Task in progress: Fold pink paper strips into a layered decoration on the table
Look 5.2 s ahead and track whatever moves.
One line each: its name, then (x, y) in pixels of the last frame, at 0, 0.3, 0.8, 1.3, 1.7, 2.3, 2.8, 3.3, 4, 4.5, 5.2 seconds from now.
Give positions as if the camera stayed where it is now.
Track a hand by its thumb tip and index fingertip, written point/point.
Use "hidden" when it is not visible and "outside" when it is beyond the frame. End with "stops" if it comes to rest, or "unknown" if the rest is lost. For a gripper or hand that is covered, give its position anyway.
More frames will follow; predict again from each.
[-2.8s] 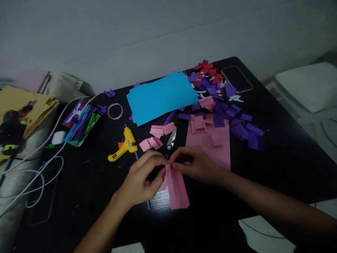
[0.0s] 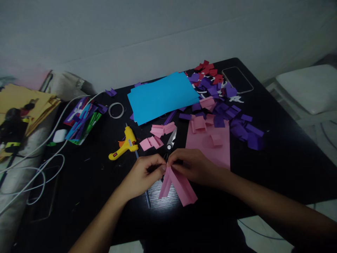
left hand: (176, 169)/(178, 175) (176, 169)/(177, 175) (175, 179)/(185, 174) (179, 175)/(183, 173) (180, 176)/(182, 172) (179, 174)/(181, 171) (179, 173)/(182, 170) (174, 165)/(176, 166) (178, 167)/(178, 173) (178, 166)/(179, 171) (182, 167)/(178, 168)
right hand: (185, 167)/(179, 171) (184, 167)/(180, 171) (181, 174)/(180, 169) (184, 173)/(179, 170) (183, 173)/(179, 168) (182, 170)/(180, 166) (182, 169)/(180, 165) (185, 165)/(181, 166) stops

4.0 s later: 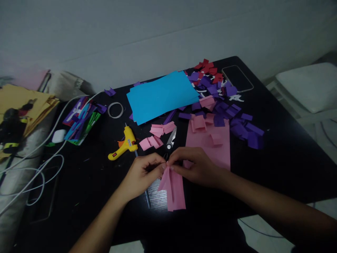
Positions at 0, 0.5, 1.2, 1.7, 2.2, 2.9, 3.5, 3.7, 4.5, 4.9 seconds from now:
left hand: (178, 167)/(178, 173) (178, 166)/(179, 171) (182, 166)/(178, 168) (183, 167)/(179, 169) (175, 161)/(177, 165) (178, 177)/(185, 169) (178, 176)/(183, 172) (178, 174)/(179, 167) (175, 168)/(179, 167) (176, 168)/(180, 166)
right hand: (183, 169)/(179, 170) (183, 167)/(179, 169) (184, 168)/(180, 168) (184, 166)/(181, 170) (186, 167)/(184, 162) (181, 174)/(180, 167) stops

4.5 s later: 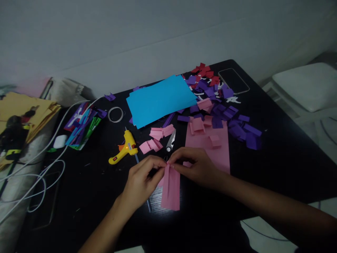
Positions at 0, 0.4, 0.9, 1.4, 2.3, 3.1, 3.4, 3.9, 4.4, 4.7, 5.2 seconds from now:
left hand: (175, 171)/(179, 170) (176, 171)/(180, 169) (176, 170)/(179, 168) (178, 177)/(184, 171) (178, 178)/(180, 174) (178, 176)/(181, 172) (182, 178)/(181, 173) (180, 177)/(181, 172) (180, 177)/(182, 174) (182, 179)/(184, 175) (181, 181)/(185, 178)
right hand: (183, 167)/(180, 167) (184, 167)/(180, 167) (184, 167)/(180, 166) (181, 175)/(181, 166) (181, 173)/(182, 166) (181, 176)/(181, 168) (181, 176)/(180, 167) (185, 171)/(181, 166) (183, 176)/(181, 167) (184, 179)/(180, 170) (182, 180)/(180, 172)

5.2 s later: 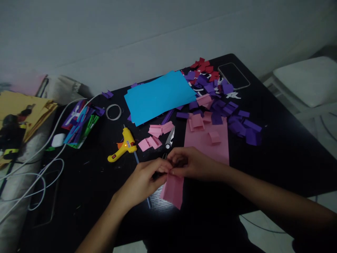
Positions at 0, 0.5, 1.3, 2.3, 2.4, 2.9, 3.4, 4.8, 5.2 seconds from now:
creased pink paper strip: (173, 188) (171, 189) (173, 182) (176, 189) (176, 190) (174, 180) (174, 181) (172, 183) (176, 182)
left hand: (181, 178)/(184, 175) (181, 178)/(183, 174) (181, 176)/(183, 168) (181, 177)/(184, 175) (181, 177)/(185, 176) (180, 175)/(181, 174) (179, 175)/(180, 174) (172, 173)/(179, 168) (173, 173)/(181, 168)
right hand: (181, 177)/(179, 169) (181, 177)/(179, 168) (181, 173)/(180, 162) (184, 178)/(180, 171) (185, 180)/(180, 172) (184, 171)/(181, 165) (184, 171)/(180, 165) (183, 163)/(181, 161) (181, 167)/(181, 165)

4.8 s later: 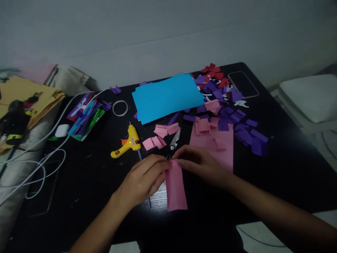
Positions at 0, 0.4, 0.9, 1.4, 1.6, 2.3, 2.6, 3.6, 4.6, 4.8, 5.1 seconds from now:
creased pink paper strip: (175, 184) (179, 184) (181, 184) (182, 185) (182, 187) (178, 177) (177, 176) (175, 187) (175, 182) (175, 177) (178, 181)
left hand: (175, 174)/(183, 169) (176, 174)/(185, 169) (180, 175)/(189, 170) (181, 176)/(189, 171) (181, 177)/(188, 175) (178, 174)/(182, 173) (179, 175)/(181, 175) (177, 172)/(180, 176) (181, 178)/(183, 178) stops
right hand: (188, 165)/(185, 163) (185, 168)/(185, 166) (186, 170)/(186, 168) (186, 170)/(185, 168) (186, 172)/(185, 171) (187, 179)/(183, 172) (187, 177)/(185, 169) (187, 186)/(186, 178) (192, 171)/(186, 169) (191, 173)/(187, 172) (190, 172)/(189, 175)

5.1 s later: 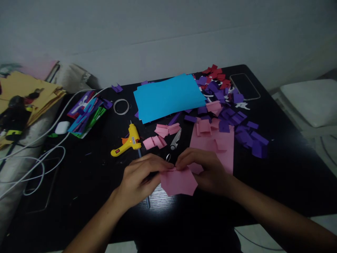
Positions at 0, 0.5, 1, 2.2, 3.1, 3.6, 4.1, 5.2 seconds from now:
creased pink paper strip: (178, 181) (170, 176) (174, 159) (172, 160) (169, 160) stops
left hand: (180, 178)/(184, 175) (173, 174)/(180, 176) (173, 160)/(180, 159) (183, 164)/(177, 170) (181, 162)/(177, 169) (184, 162)/(181, 170) (183, 162)/(184, 167) (185, 165)/(184, 168)
right hand: (191, 172)/(190, 175) (190, 163)/(192, 177) (187, 162)/(188, 167) (186, 162)/(187, 168) (184, 164)/(185, 166) (183, 167)/(185, 169) (186, 163)/(187, 171) (186, 164)/(186, 170)

